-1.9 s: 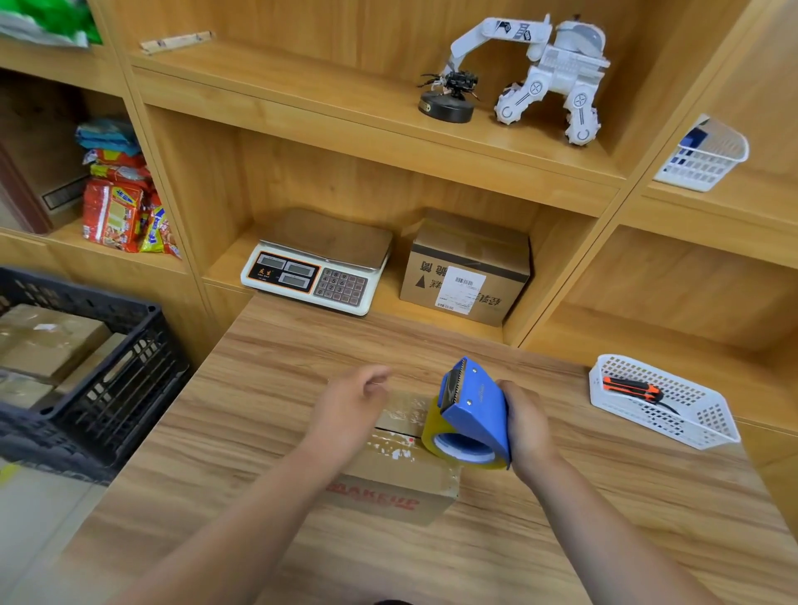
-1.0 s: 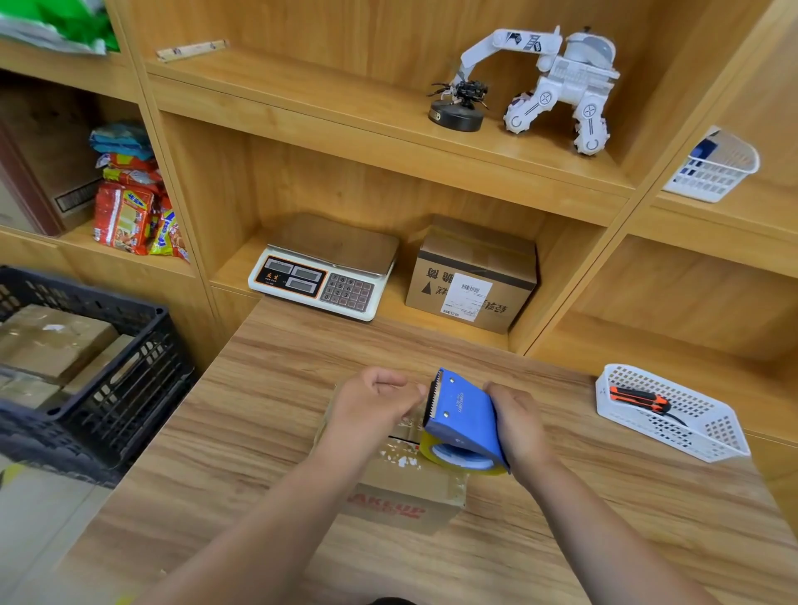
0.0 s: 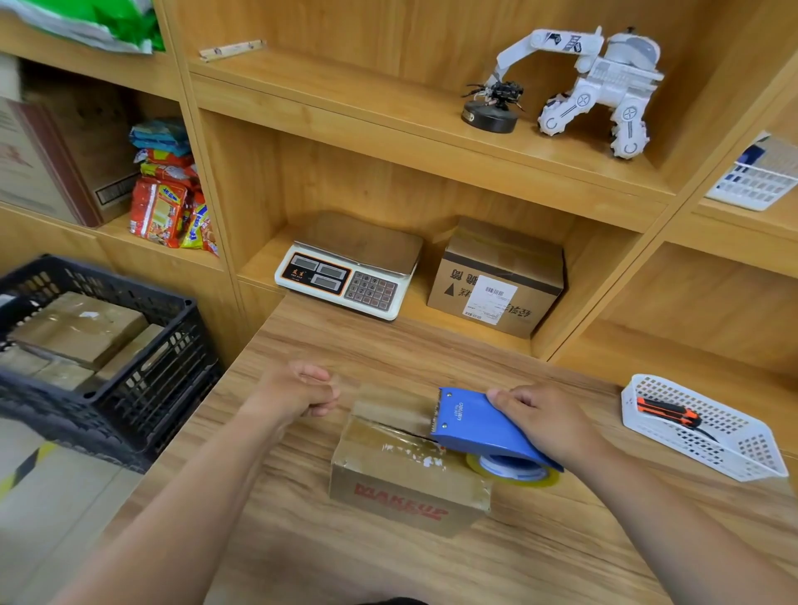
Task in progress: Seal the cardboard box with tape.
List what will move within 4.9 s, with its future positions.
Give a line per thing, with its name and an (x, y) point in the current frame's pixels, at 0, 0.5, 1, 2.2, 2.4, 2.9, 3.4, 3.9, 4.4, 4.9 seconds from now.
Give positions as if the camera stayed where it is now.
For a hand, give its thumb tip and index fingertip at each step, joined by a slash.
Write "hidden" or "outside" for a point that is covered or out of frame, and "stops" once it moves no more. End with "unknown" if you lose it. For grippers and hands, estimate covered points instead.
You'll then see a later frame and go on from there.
small cardboard box with red lettering: (407, 472) (407, 472) (407, 472) (407, 472) (407, 472) (411, 471) (410, 470) (412, 461) (413, 460) (420, 461)
blue tape dispenser with tape roll: (496, 437) (463, 435) (458, 432) (454, 432) (453, 434) (460, 432) (477, 425) (609, 470) (586, 484) (546, 489)
left hand: (336, 394)/(327, 380) (324, 404)/(309, 395) (321, 407)/(312, 401) (340, 415)/(329, 417) (340, 418)/(330, 423) (392, 388)/(395, 362) (402, 393)/(399, 375) (398, 389)/(402, 375) (398, 394)/(404, 376) (469, 437)/(433, 380)
right hand: (487, 385)/(504, 425) (449, 379)/(489, 417) (442, 377)/(481, 414) (442, 380)/(479, 416) (442, 381)/(479, 416) (437, 391)/(474, 410) (486, 459)/(478, 409) (636, 504)/(601, 459) (611, 516)/(582, 475) (565, 521)/(543, 481)

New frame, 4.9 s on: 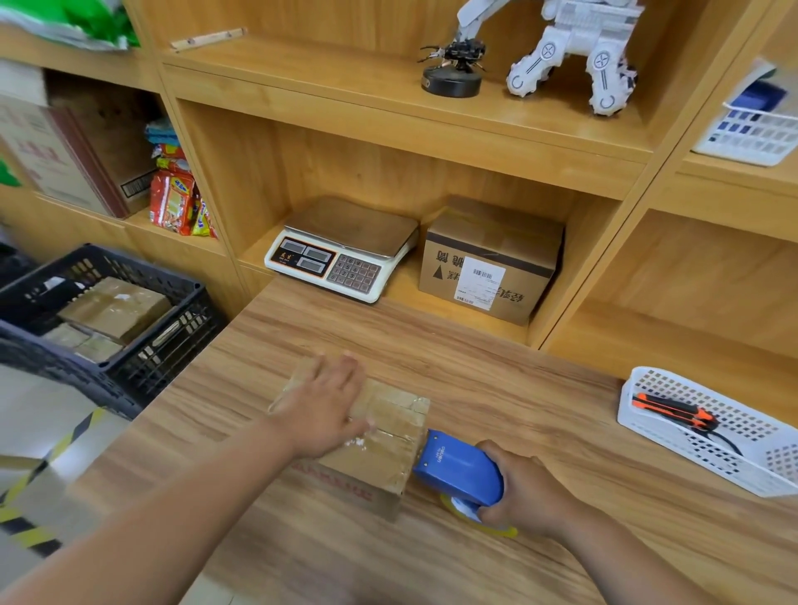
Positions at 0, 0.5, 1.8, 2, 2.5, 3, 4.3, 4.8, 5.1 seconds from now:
small cardboard box with red lettering: (355, 439) (340, 426) (255, 422) (246, 419) (266, 413) (275, 413) (228, 396) (202, 403) (187, 399)
blue tape dispenser with tape roll: (464, 476) (465, 479) (289, 376) (287, 375) (366, 387) (439, 427) (324, 399) (205, 357) (182, 351)
left hand: (379, 415)/(364, 357) (398, 502)/(443, 408) (245, 403)/(264, 346) (238, 404)/(252, 344) (246, 399)/(270, 348) (241, 396)/(279, 347) (232, 346)/(252, 312) (198, 323)/(217, 336) (182, 325)/(194, 315)
right hand: (470, 510)/(468, 469) (463, 512)/(476, 469) (282, 395)/(269, 327) (279, 387)/(265, 324) (371, 408)/(338, 347) (449, 456)/(412, 387) (325, 430)/(313, 359) (199, 370)/(195, 309) (174, 354)/(173, 298)

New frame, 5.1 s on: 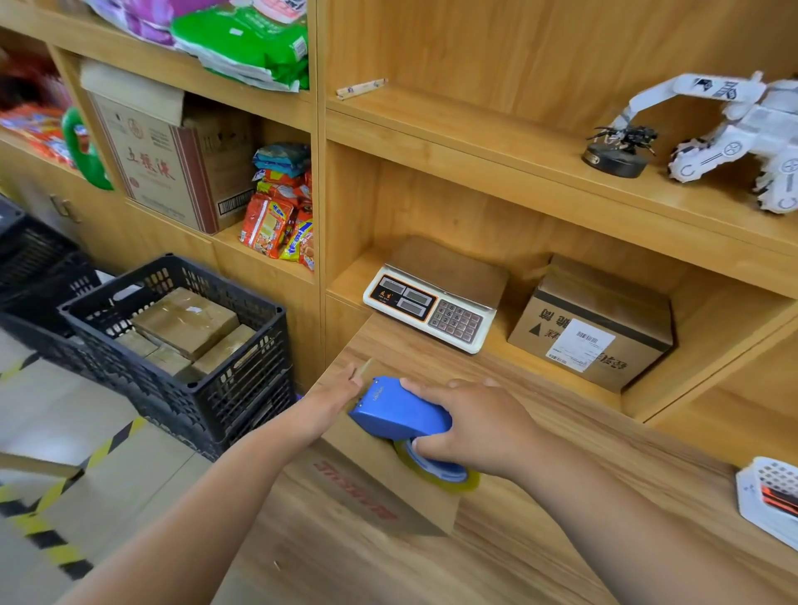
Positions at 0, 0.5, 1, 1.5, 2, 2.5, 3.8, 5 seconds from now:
small cardboard box with red lettering: (378, 464) (440, 501) (445, 504) (443, 497) (451, 489) (455, 488) (436, 486) (467, 509)
blue tape dispenser with tape roll: (411, 423) (454, 449) (469, 449) (559, 475) (696, 552) (643, 558) (511, 443) (538, 474)
left hand: (356, 378)/(352, 364) (400, 414)/(404, 405) (399, 414)/(405, 410) (403, 415)/(399, 411) (407, 416)/(398, 412) (409, 418)/(396, 403) (392, 422)/(390, 410) (424, 417)/(468, 397)
right hand: (408, 426)/(395, 364) (446, 452)/(428, 395) (454, 455)/(433, 395) (539, 486)/(504, 416) (687, 586)/(641, 494) (625, 572)/(599, 500) (504, 458)/(482, 387) (511, 485)/(480, 410)

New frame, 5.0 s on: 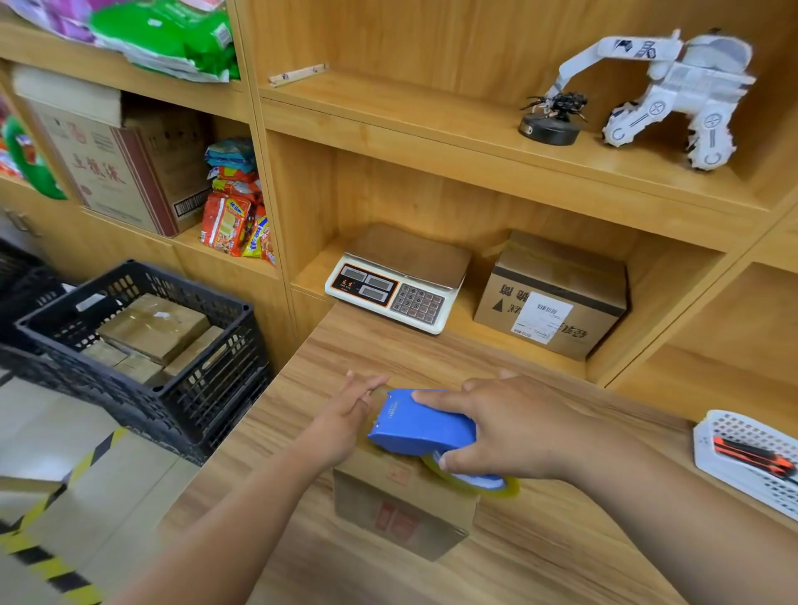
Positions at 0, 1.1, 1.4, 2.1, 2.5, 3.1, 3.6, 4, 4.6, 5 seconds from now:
small cardboard box with red lettering: (405, 480) (426, 477) (417, 477) (434, 479) (436, 484) (437, 489) (436, 489) (430, 488) (430, 480) (425, 474)
blue tape dispenser with tape roll: (434, 433) (579, 519) (579, 519) (630, 541) (576, 532) (588, 507) (610, 543) stops
left hand: (365, 395)/(402, 372) (381, 396)/(396, 371) (514, 446)/(524, 418) (541, 480)/(515, 472) (525, 477)/(517, 481) (520, 473)/(522, 481) (522, 474)/(525, 480) (513, 453)/(522, 429) (482, 460)/(471, 402) (484, 458)/(474, 401)
right hand: (427, 449)/(402, 381) (605, 563)/(563, 487) (616, 565)/(572, 483) (681, 600)/(636, 519) (597, 547)/(559, 482) (614, 568)/(601, 517) (551, 497)/(541, 483) (518, 475)/(524, 503) (500, 474)/(492, 486) (520, 456)/(524, 443)

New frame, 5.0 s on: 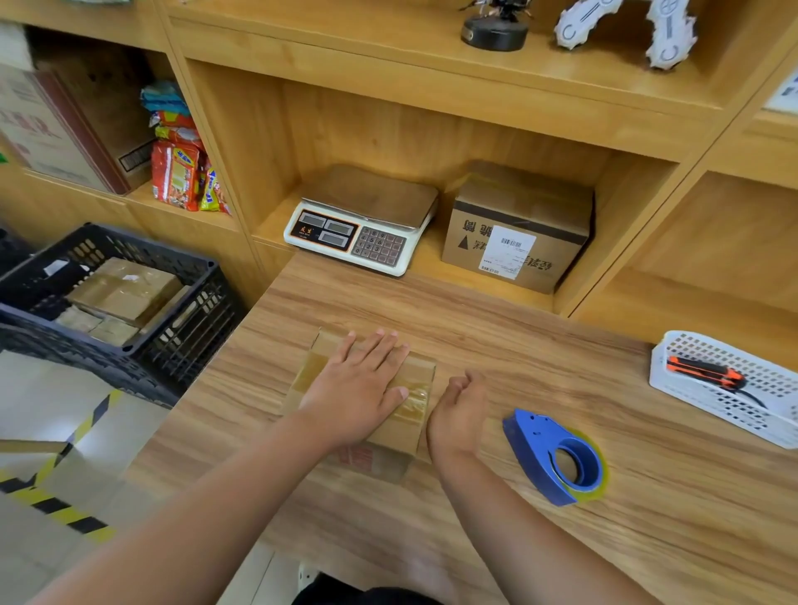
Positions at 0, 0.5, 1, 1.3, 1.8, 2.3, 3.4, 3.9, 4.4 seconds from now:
left hand: (406, 384)/(408, 332) (410, 392)/(406, 331) (390, 387)/(402, 334) (374, 383)/(379, 327) (363, 346)/(378, 324) (373, 361)/(318, 309) (320, 351)/(314, 343) (328, 353)/(324, 351) (324, 370)/(328, 365)
right hand: (459, 383)/(467, 371) (450, 372)/(452, 363) (407, 377)/(415, 351) (406, 370)/(414, 348) (364, 354)/(412, 345) (380, 356)/(414, 337) (333, 362)/(368, 322) (392, 386)/(420, 340) (396, 377)/(403, 359)

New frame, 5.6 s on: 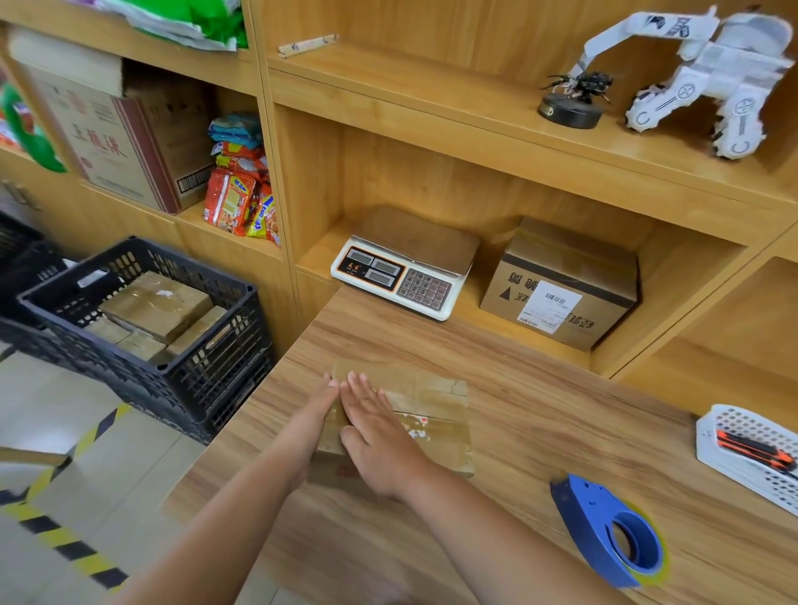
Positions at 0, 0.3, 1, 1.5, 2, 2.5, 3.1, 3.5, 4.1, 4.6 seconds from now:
small cardboard box with red lettering: (393, 430) (401, 432) (398, 432) (402, 435) (398, 433) (400, 438) (385, 437) (397, 436) (398, 435) (425, 414)
left hand: (341, 373)/(343, 373) (339, 392)/(344, 381) (337, 393)/(352, 386) (352, 400)/(346, 397) (356, 398)/(318, 388) (348, 407)/(341, 398) (366, 395)/(348, 409) (345, 388)/(336, 407) (339, 385)/(337, 407) (361, 388)/(366, 400)
right hand: (344, 421)/(340, 376) (342, 434)/(350, 388) (431, 445)/(453, 417) (348, 468)/(354, 402) (427, 454)/(431, 428) (481, 433)/(507, 417) (397, 396)/(463, 369) (445, 402)/(468, 414) (463, 405)/(453, 424) (495, 380)/(493, 359)

